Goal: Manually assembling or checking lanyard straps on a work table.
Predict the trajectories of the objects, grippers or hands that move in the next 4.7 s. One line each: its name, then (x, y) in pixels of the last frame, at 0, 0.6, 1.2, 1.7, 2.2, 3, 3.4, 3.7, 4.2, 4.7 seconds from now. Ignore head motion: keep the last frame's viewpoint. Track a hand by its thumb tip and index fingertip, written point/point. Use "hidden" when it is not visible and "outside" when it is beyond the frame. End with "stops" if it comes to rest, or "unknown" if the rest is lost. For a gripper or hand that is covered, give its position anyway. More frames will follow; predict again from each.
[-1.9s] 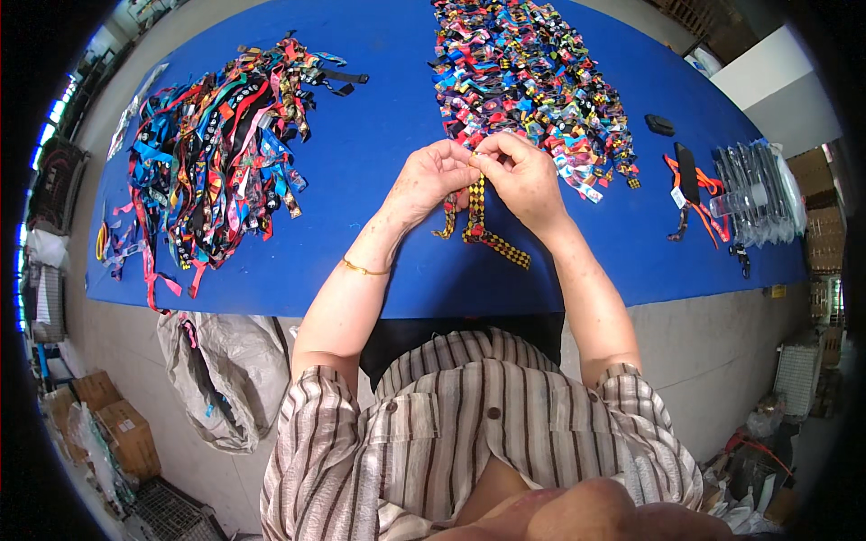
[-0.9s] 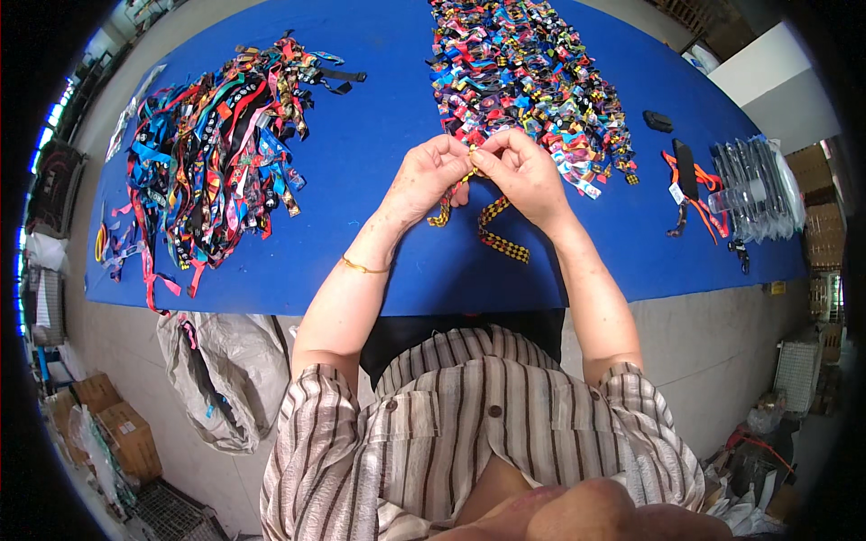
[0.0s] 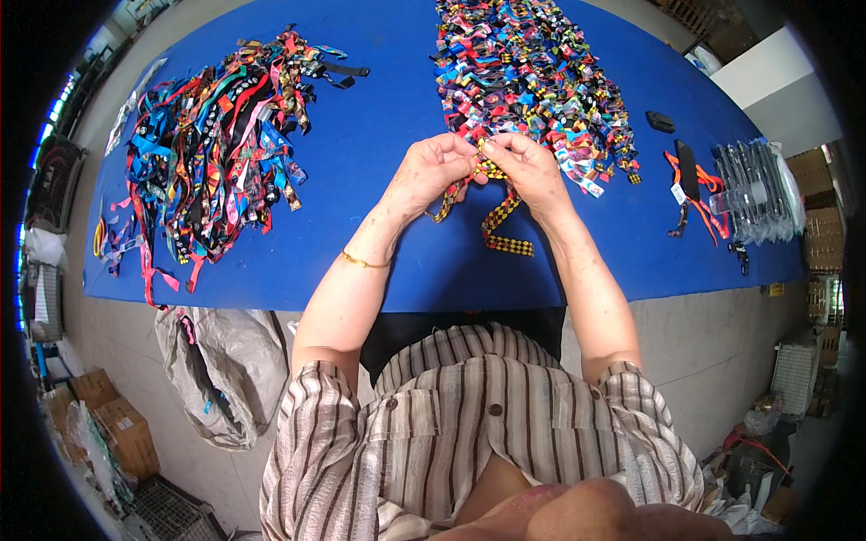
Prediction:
yellow and black checkered strap: (492, 183) (472, 156) (471, 162) (470, 160) (482, 170) (481, 167) (481, 162) (476, 149) (477, 165) (475, 163)
left hand: (474, 159)/(476, 158) (448, 129)/(451, 137) (440, 123)/(442, 133) (440, 125)/(446, 127) (469, 151)/(473, 150) (469, 155)/(471, 156) (455, 132)/(459, 133) (446, 125)/(451, 125) (459, 133)/(461, 141) (461, 136)/(466, 146)
right hand: (487, 146)/(481, 148) (479, 175)/(477, 177) (481, 186)/(485, 175) (496, 157)/(491, 162) (488, 154)/(489, 149) (490, 152)/(488, 150) (511, 138)/(508, 139) (519, 135)/(518, 135) (507, 145)/(504, 145) (497, 152)/(492, 150)

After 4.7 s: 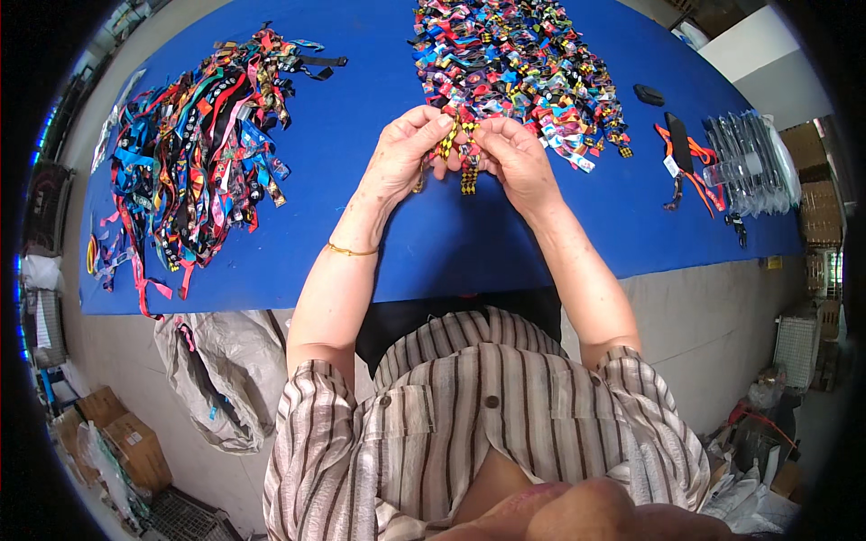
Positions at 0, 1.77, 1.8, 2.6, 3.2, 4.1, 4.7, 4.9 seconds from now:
left hand: (443, 116)/(449, 127) (450, 121)/(456, 126) (449, 120)/(455, 125) (442, 112)/(444, 124) (449, 133)/(446, 125) (468, 141)/(461, 139) (459, 135)/(450, 135) (464, 148)/(450, 142)
right hand: (482, 131)/(477, 130) (469, 141)/(468, 137) (471, 141)/(468, 139) (487, 131)/(482, 133) (472, 140)/(468, 143) (472, 130)/(470, 134) (477, 161)/(475, 151) (475, 161)/(474, 151)

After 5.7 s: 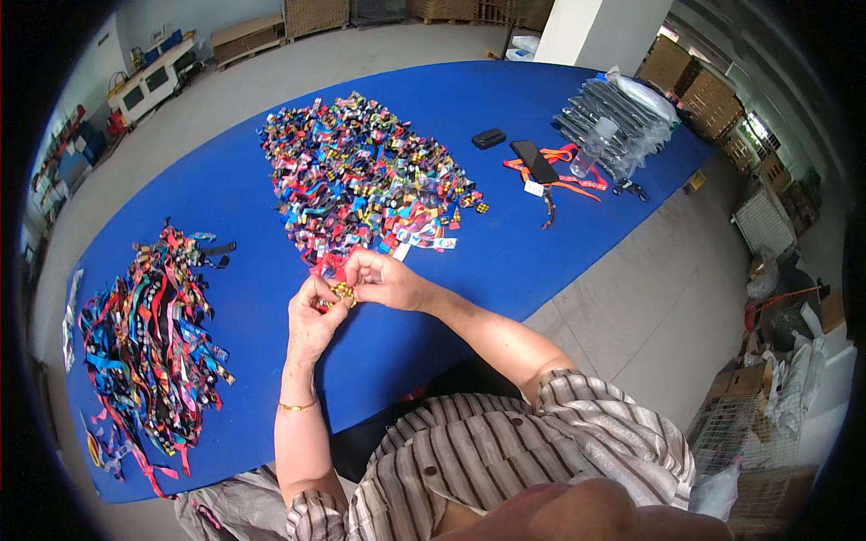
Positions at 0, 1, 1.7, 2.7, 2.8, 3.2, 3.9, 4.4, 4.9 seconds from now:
yellow and black checkered strap: (344, 293) (364, 296) (364, 287) (347, 273) (350, 272) (352, 274) (354, 276) (355, 282) (352, 283)
left hand: (349, 299)/(333, 302) (348, 292)/(343, 297) (357, 294)/(354, 289) (331, 279)/(333, 265) (332, 279)/(333, 265) (339, 280)/(339, 265) (342, 280)/(340, 266) (340, 280)/(333, 275) (341, 281)/(339, 274)
right hand: (356, 295)/(352, 282) (353, 272)/(355, 285) (365, 274)/(364, 276) (362, 265)/(360, 259) (364, 263)/(363, 256) (365, 261)/(367, 254) (360, 260)/(359, 257) (357, 267)/(356, 265) (359, 275)/(353, 272)

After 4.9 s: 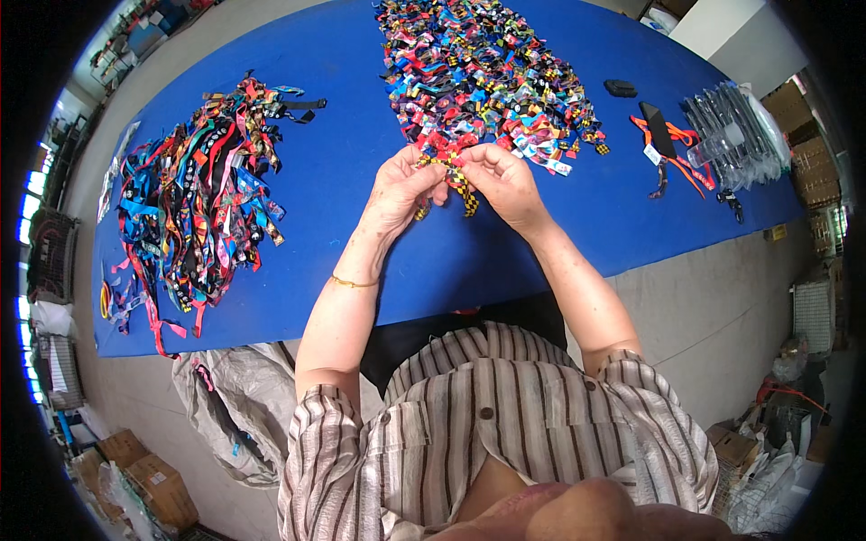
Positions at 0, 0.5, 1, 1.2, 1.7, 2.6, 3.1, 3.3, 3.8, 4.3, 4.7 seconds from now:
left hand: (442, 166)/(441, 158) (442, 168)/(444, 158) (448, 168)/(446, 160) (447, 170)/(442, 163) (447, 170)/(440, 163) (436, 155)/(435, 161) (445, 161)/(437, 152) (441, 156)/(424, 141) (442, 162)/(445, 155) stops
right hand: (464, 166)/(457, 161) (465, 169)/(459, 166) (477, 155)/(478, 152) (470, 165)/(473, 159) (478, 160)/(477, 155) (479, 151)/(473, 153) (466, 157)/(463, 157) (470, 155)/(468, 153) (468, 154)/(462, 152) (463, 161)/(459, 164) (461, 158)/(458, 159)

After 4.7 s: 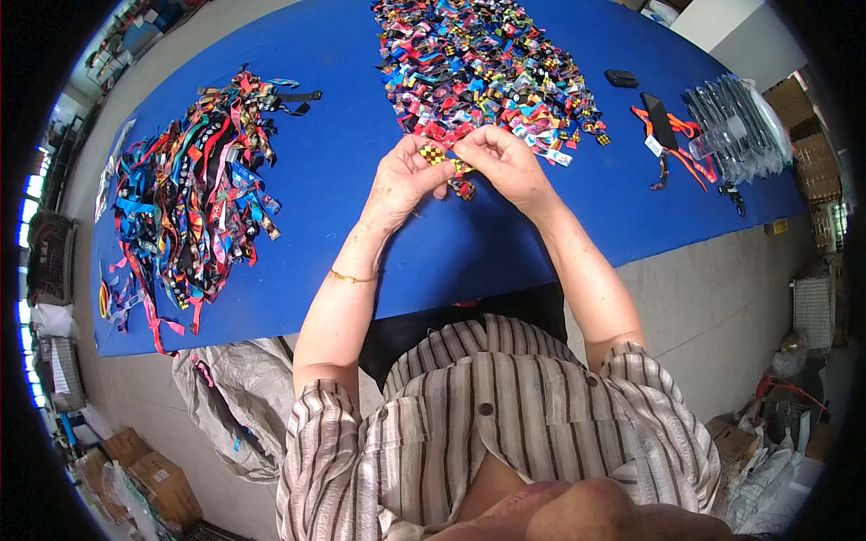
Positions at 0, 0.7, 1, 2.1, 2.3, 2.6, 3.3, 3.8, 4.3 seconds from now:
yellow and black checkered strap: (452, 165) (447, 159) (449, 164) (454, 204) (463, 199) (471, 209) (474, 214) (469, 203) (466, 195)
left hand: (454, 165)/(446, 149) (445, 157)/(442, 151) (445, 154)/(444, 149) (424, 193)/(423, 184) (445, 220)/(458, 198) (454, 236)/(464, 204) (461, 241)/(463, 204) stops
right hand: (460, 148)/(458, 150) (460, 143)/(455, 147) (457, 166)/(461, 167) (475, 191)/(486, 193) (475, 194)/(487, 194) (507, 195)/(517, 196) (455, 186)/(459, 183) (454, 175)/(462, 173) (491, 222)/(485, 210)

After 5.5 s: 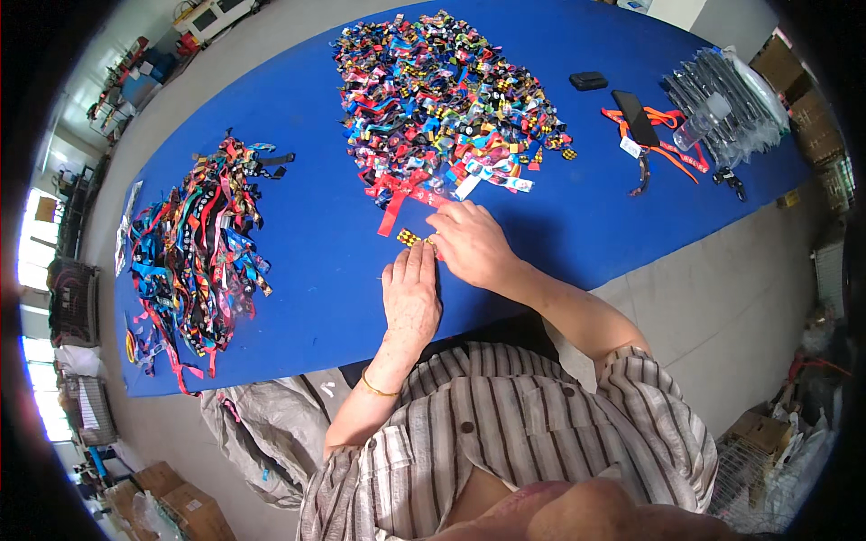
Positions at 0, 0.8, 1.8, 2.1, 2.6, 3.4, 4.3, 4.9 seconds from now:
yellow and black checkered strap: (417, 241) (428, 250) (557, 176) (525, 224) (487, 186) (482, 162) (488, 174) (488, 174)
left hand: (427, 277)/(427, 244) (429, 281)/(433, 248) (435, 284)/(434, 260) (435, 283)/(435, 260) (437, 284)/(436, 261) (435, 285)/(435, 260) (419, 289)/(418, 268) (318, 312)/(285, 291)
right hand: (440, 237)/(436, 226) (436, 242)/(438, 239) (574, 171)/(576, 166) (554, 216)/(553, 211) (504, 181)/(505, 176) (494, 157)/(495, 153) (431, 258)/(434, 253) (403, 381)/(362, 364)

